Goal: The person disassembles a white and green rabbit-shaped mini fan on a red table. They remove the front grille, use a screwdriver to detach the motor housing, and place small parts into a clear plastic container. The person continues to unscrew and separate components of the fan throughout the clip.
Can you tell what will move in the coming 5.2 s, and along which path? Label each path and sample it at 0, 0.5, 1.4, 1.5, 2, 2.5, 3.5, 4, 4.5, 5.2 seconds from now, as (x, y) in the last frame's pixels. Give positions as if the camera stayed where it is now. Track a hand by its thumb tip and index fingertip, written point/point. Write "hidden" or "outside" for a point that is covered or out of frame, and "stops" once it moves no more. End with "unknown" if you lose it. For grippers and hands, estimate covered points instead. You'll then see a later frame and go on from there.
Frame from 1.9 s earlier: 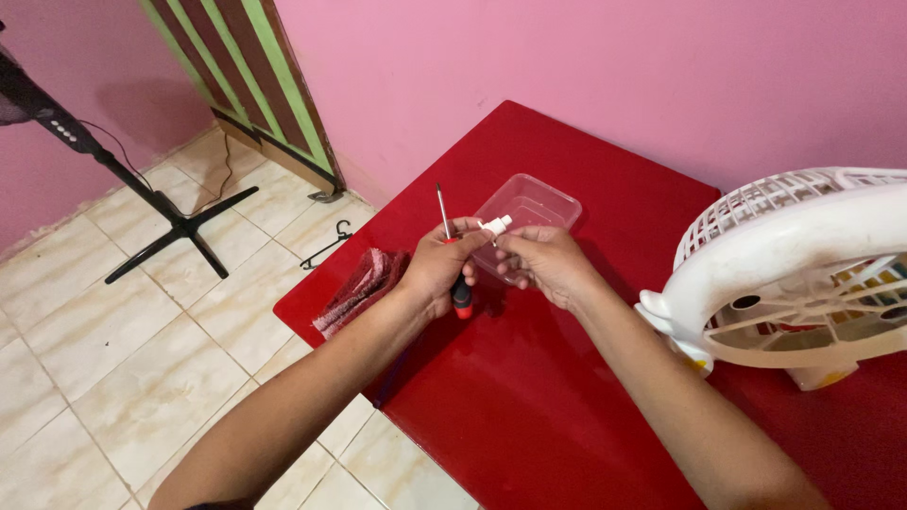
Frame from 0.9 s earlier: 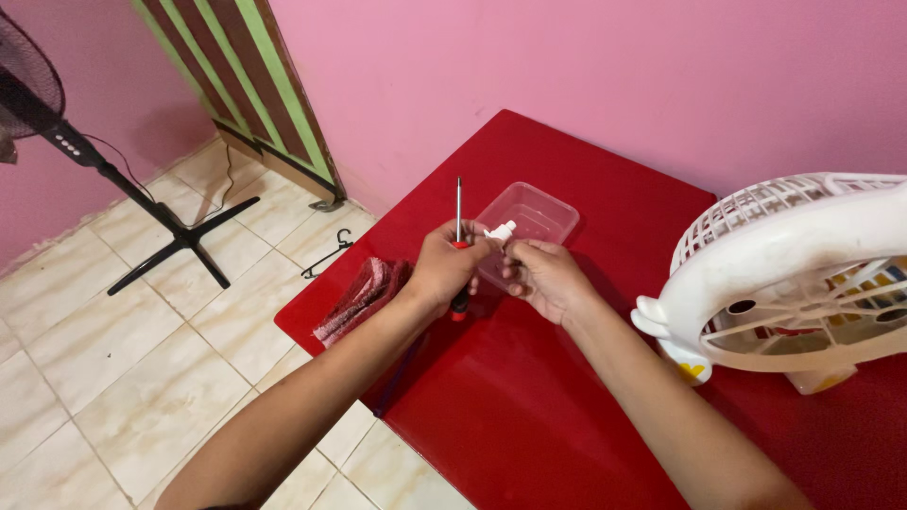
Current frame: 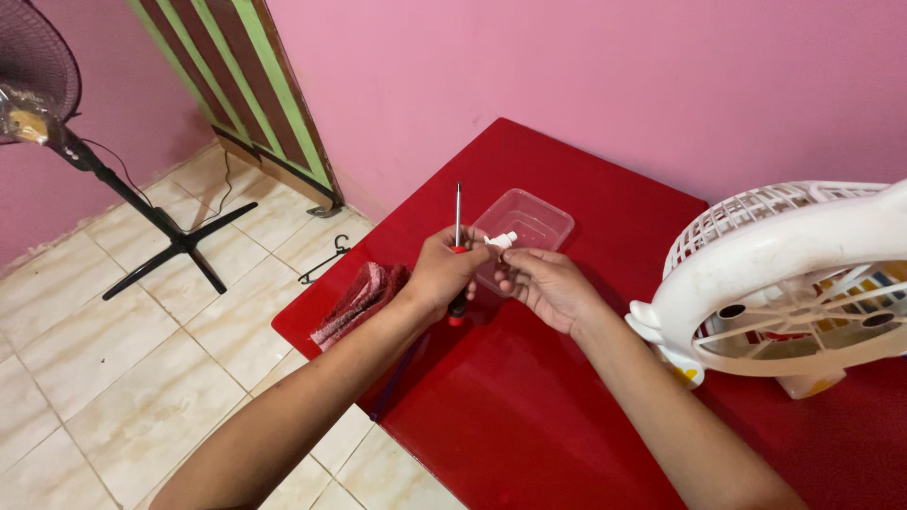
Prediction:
red and black screwdriver: (459, 252) (458, 253) (536, 296) (570, 301) (610, 336) (598, 332) (606, 327) (602, 332) (596, 321) (549, 298)
small white plastic fan part: (502, 241) (500, 242) (495, 201) (490, 210) (513, 273) (515, 277) (530, 291) (527, 292) (524, 276) (511, 256)
left hand: (494, 247)/(486, 243) (493, 248)/(486, 247) (481, 212)/(486, 203) (476, 214)/(486, 203) (497, 276)/(509, 262) (501, 286)/(513, 271) (513, 294)/(526, 279) (515, 297)/(526, 282) (508, 286)/(518, 272) (501, 252)/(504, 245)
right hand: (510, 254)/(498, 258) (512, 254)/(508, 257) (551, 338)/(557, 318) (595, 338)/(591, 309) (619, 360)/(611, 324) (610, 358)/(599, 321) (625, 349)/(615, 314) (619, 359)/(611, 314) (603, 344)/(596, 305) (553, 314)/(556, 292)

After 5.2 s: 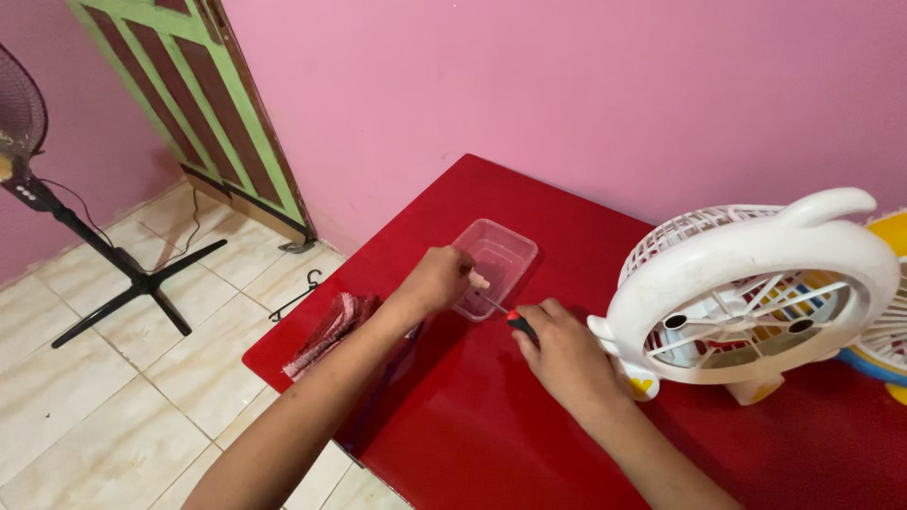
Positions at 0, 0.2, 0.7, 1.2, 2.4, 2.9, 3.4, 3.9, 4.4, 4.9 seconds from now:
red and black screwdriver: (513, 319) (515, 322) (515, 322) (595, 379) outside outside outside outside outside outside
small white plastic fan part: (478, 280) (477, 280) (479, 279) (502, 296) outside outside outside outside outside outside
left hand: (468, 278)/(471, 270) (461, 278)/(468, 270) (476, 280)/(468, 274) (482, 297)/(492, 292) outside outside outside outside outside outside
right hand: (517, 334)/(519, 314) (519, 340)/(523, 320) (518, 339)/(521, 317) (609, 400)/(604, 373) outside outside outside outside outside outside

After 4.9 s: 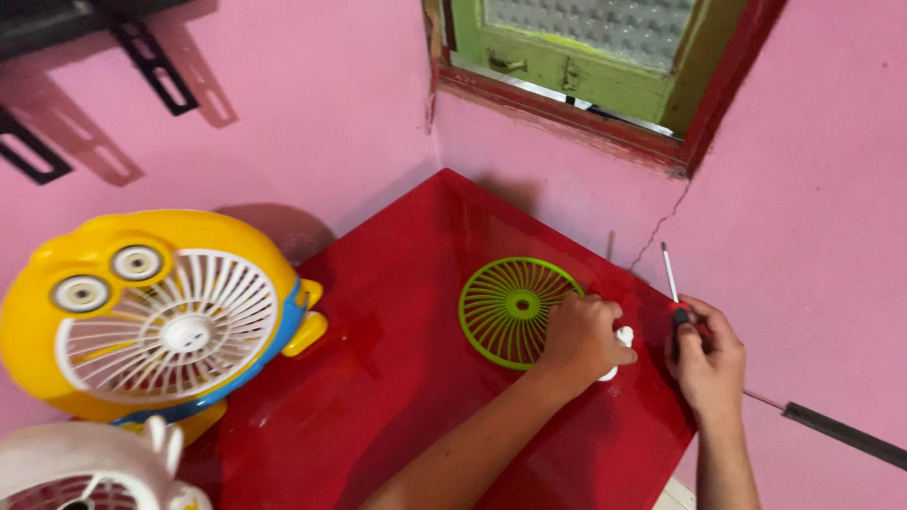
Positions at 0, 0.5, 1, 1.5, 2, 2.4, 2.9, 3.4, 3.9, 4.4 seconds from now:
red and black screwdriver: (679, 309) (494, 347) outside outside (253, 460) (255, 422) outside (231, 396) (227, 333) (257, 235)
small white plastic fan part: (624, 336) (600, 337) hidden hidden hidden hidden hidden hidden hidden hidden
white rabbit-shaped mini fan: (92, 470) (92, 470) (92, 470) (114, 479) (93, 500) outside (125, 501) outside outside outside
yellow cartoon mini fan: (167, 323) (167, 323) (167, 323) (167, 323) (167, 323) (167, 323) (167, 323) (167, 323) (153, 316) (179, 301)
left hand: (628, 354)/(616, 325) (449, 401)/(448, 381) outside outside outside outside outside outside outside outside
right hand: (685, 327)/(678, 304) (509, 360)/(492, 339) outside outside (262, 469)/(238, 458) (260, 438)/(243, 430) outside (217, 428)/(219, 412) (216, 338)/(205, 325) (231, 263)/(242, 235)

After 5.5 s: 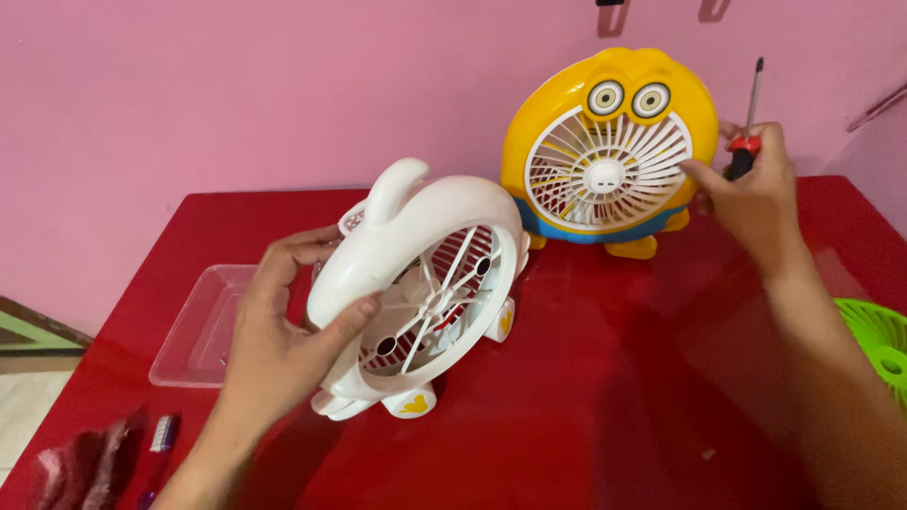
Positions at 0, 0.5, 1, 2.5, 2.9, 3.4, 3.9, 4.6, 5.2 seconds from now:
red and black screwdriver: (745, 144) (612, 230) (586, 231) (565, 366) (550, 379) (561, 367) (564, 365) (439, 441) (546, 354)
white rabbit-shaped mini fan: (418, 286) (425, 293) (424, 296) (447, 291) (450, 287) (452, 283) (454, 281) (419, 309) (417, 322)
left hand: (365, 302)/(341, 262) (376, 228)/(380, 234) (405, 236)/(404, 230) (364, 343)/(367, 333) (373, 349)/(371, 314) (394, 367)/(392, 321) (398, 362)/(391, 317) (338, 387)/(343, 287) (345, 393)/(341, 283)
right hand: (691, 162)/(737, 141) (581, 232)/(588, 230) (557, 240)/(563, 234) (522, 410)/(534, 361) (500, 425)/(522, 369) (521, 412)/(525, 363) (532, 416)/(540, 373) (408, 458)/(417, 441) (530, 367)/(507, 343)

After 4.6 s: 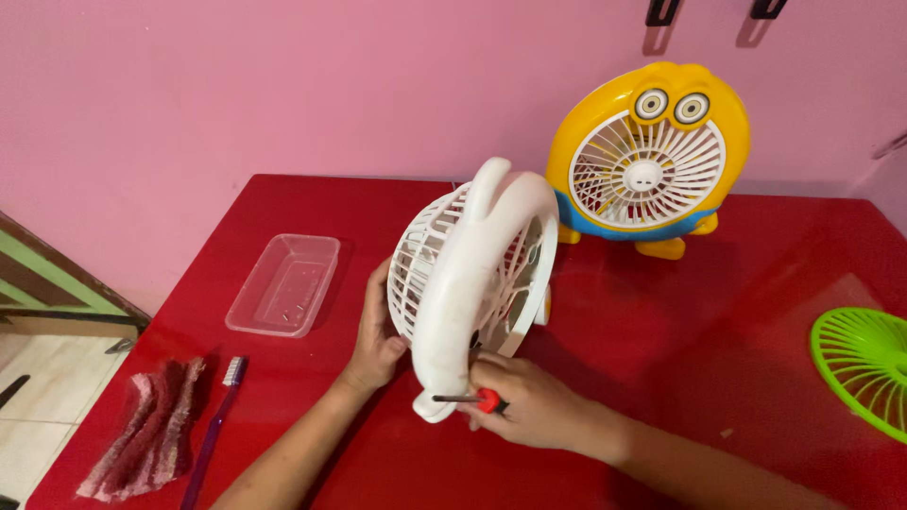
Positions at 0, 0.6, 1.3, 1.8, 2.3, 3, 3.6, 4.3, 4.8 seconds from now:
red and black screwdriver: (486, 401) (587, 333) (526, 378) (528, 380) (524, 379) (525, 376) (586, 347) (744, 309) outside
white rabbit-shaped mini fan: (475, 280) (472, 293) (476, 288) (472, 292) (471, 290) (470, 290) (465, 293) (564, 307) (706, 357)
left hand: (403, 340)/(403, 258) (409, 346)/(401, 255) (412, 341)/(402, 253) (429, 336)/(406, 253) (433, 340)/(408, 251) (426, 345)/(405, 257) (406, 345)/(398, 253) (515, 375)/(491, 257) (664, 434)/(675, 300)
right hand: (457, 413)/(466, 398) (571, 344)/(552, 319) (532, 384)/(495, 335) (532, 382)/(501, 330) (526, 378)/(494, 334) (528, 378)/(496, 329) (560, 334)/(556, 288) (699, 303)/(723, 216) (870, 340)/(867, 295)

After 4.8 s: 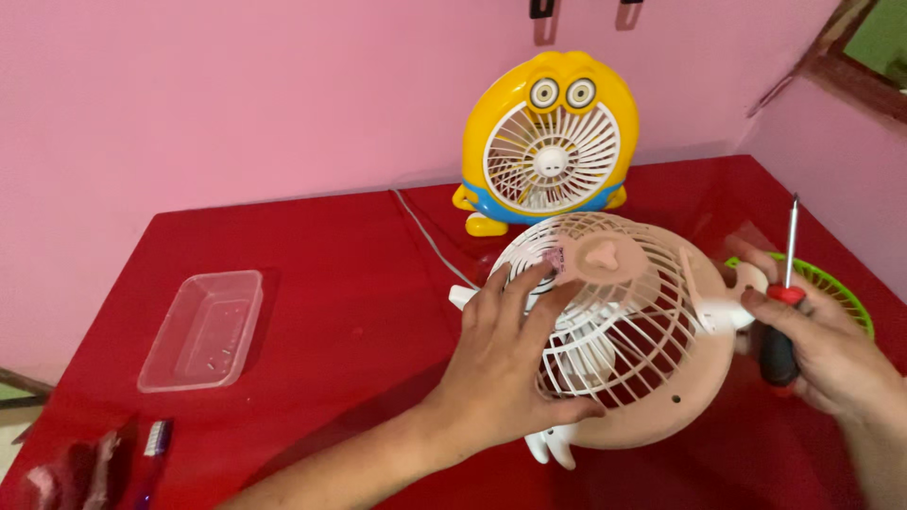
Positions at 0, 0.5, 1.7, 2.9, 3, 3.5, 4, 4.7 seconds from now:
red and black screwdriver: (784, 296) (657, 330) (546, 274) (494, 274) (489, 271) (480, 283) (482, 279) (485, 292)
white rabbit-shaped mini fan: (609, 333) (534, 353) (381, 312) (378, 314) (378, 315) (371, 322) stops
left hand: (582, 415)/(566, 283) (523, 428)/(505, 304) (385, 347)/(376, 278) (467, 295)/(466, 272) (467, 283)/(466, 241) (483, 303)/(481, 231) (485, 307)/(478, 225) (454, 341)/(448, 256)
right hand: (746, 291)/(739, 252) (629, 334)/(614, 311) (571, 285)/(556, 256) (493, 286)/(487, 239) (485, 288)/(482, 237) (490, 298)/(470, 246) (473, 284)/(473, 255) (492, 280)/(471, 242)

